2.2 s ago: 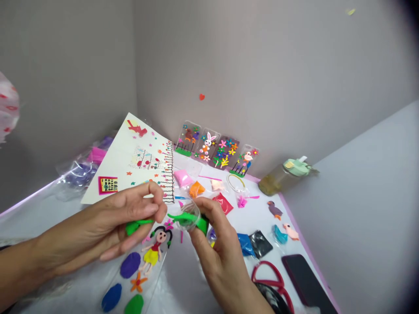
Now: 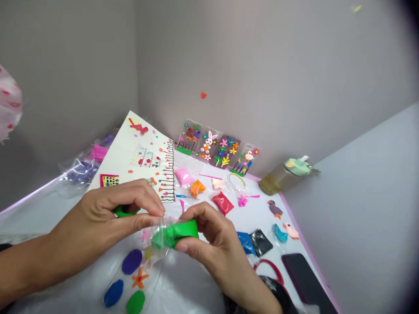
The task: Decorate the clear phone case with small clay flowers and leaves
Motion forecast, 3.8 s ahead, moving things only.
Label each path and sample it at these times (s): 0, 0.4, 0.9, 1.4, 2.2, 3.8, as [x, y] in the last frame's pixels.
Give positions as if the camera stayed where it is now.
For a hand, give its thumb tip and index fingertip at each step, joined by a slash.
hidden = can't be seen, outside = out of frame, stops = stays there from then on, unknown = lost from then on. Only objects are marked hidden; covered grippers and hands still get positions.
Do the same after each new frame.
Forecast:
plastic bag of green clay: [177, 232] [191, 220] [185, 223] [185, 227] [171, 248] [259, 203]
lump of green clay: [124, 212] [135, 224] [117, 220] [135, 220] [135, 228] [153, 202]
left hand: [158, 211]/[156, 220] [167, 225]/[164, 231] [155, 213]/[162, 222] [165, 216]/[159, 227] [168, 226]/[167, 239] [163, 203]/[170, 202]
right hand: [168, 237]/[184, 230] [185, 222]/[195, 221] [178, 230]/[192, 225] [173, 232]/[192, 224] [181, 233]/[179, 248] [265, 198]/[254, 197]

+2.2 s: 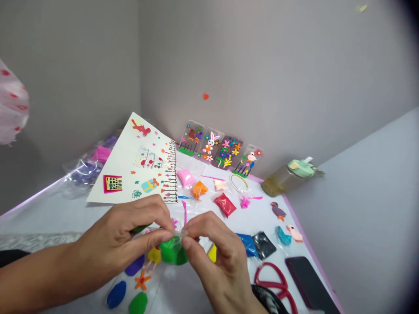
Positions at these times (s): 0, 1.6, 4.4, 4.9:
plastic bag of green clay: [174, 250] [262, 205] [304, 294] [304, 294]
lump of green clay: [138, 229] [155, 204] hidden outside
left hand: [170, 228]/[170, 241] [165, 205]/[172, 204] unknown
right hand: [184, 235]/[182, 250] [268, 200]/[257, 198] unknown

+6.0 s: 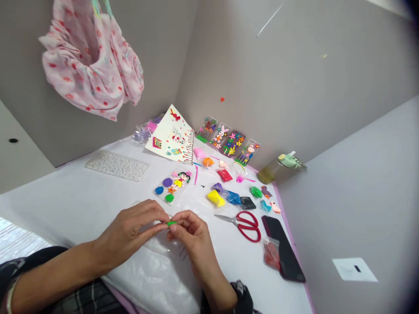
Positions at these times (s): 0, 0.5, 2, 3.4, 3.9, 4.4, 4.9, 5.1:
left hand: [165, 222]/[168, 228] [166, 226]/[172, 220] [162, 225]/[166, 229] [149, 205]/[127, 223] [147, 211]/[147, 215] [148, 211]/[155, 213] [157, 228]/[162, 224] [161, 228]/[163, 231]
right hand: [166, 226]/[171, 223] [172, 219]/[171, 223] [162, 226]/[171, 226] [168, 224]/[170, 228] [164, 230]/[170, 224] [163, 227]/[168, 226] [164, 226]/[169, 225] [160, 229]/[168, 227]

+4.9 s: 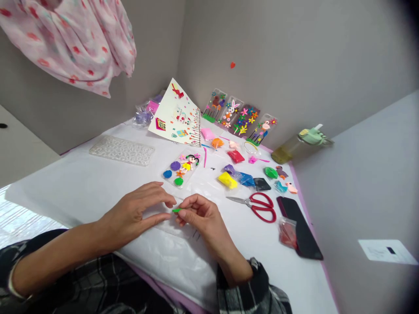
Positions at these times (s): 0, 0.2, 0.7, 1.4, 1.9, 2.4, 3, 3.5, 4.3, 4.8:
lump of green clay: [177, 210] [176, 212] [177, 221] [179, 215] stops
small green clay leaf: hidden hidden [163, 190] [154, 190] [158, 191] hidden hidden hidden hidden [153, 193]
left hand: [168, 212]/[173, 208] [172, 212]/[175, 215] [160, 189]/[162, 190] [157, 189]/[157, 198] [159, 191]/[162, 189] [152, 182]/[142, 202] [154, 192]/[154, 198] [152, 192]/[149, 195] [149, 185]/[144, 193] [153, 195]/[154, 196]
right hand: [175, 211]/[180, 209] [171, 214]/[179, 210] [169, 225]/[179, 221] [175, 214]/[182, 215] stops

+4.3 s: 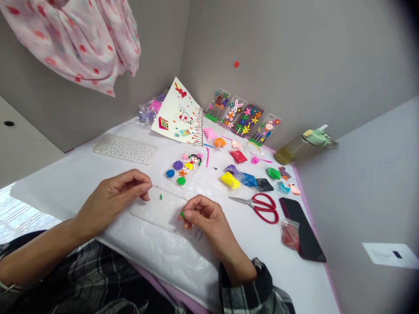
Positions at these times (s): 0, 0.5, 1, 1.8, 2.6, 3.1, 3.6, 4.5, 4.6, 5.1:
left hand: [152, 184]/[147, 192] [156, 194]/[157, 195] [156, 196]/[159, 197] [158, 195]/[157, 198] [153, 191]/[154, 194] [153, 187]/[156, 189] [176, 212]/[183, 211] [146, 182]/[158, 182] [148, 185]/[160, 182] [149, 179]/[140, 193]
right hand: [180, 210]/[185, 214] [179, 210]/[185, 215] [178, 212]/[184, 216] [176, 215]/[183, 216] [176, 217]/[184, 215] [175, 216]/[181, 213] [179, 212]/[183, 210] [175, 220]/[180, 219] [174, 222]/[179, 219] [173, 224]/[178, 220]

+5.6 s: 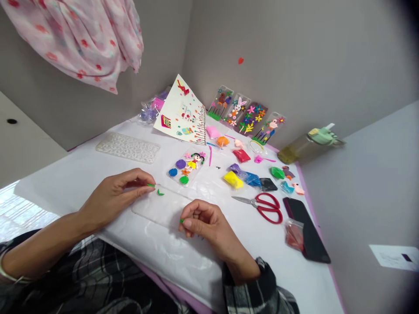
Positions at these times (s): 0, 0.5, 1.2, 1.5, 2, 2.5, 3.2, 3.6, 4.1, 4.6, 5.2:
lump of green clay: [181, 222] [183, 215] [178, 217] [177, 245] [193, 231] [197, 229] [188, 212] [187, 212] [186, 212] [189, 219] [187, 213]
small green clay leaf: [151, 185] [159, 195] [175, 216] [173, 202] [163, 192] [157, 191] [155, 191] [155, 192] [157, 194] [157, 194] hidden
left hand: [154, 186]/[150, 188] [159, 196]/[160, 192] [179, 214]/[181, 220] [168, 200]/[170, 203] [160, 192]/[169, 191] [161, 192]/[158, 191] [153, 191]/[151, 193] [151, 193]/[155, 193] [154, 193]/[154, 195] [155, 194]/[157, 194] [183, 220]/[192, 213]
right hand: [178, 222]/[182, 219] [180, 216]/[180, 214] [172, 222]/[178, 221] [170, 254]/[181, 249] [182, 217]/[189, 230] [186, 211]/[192, 229] [182, 214]/[188, 220] [181, 215]/[188, 220] [179, 220]/[188, 221] [185, 208]/[187, 221] [181, 215]/[185, 217]

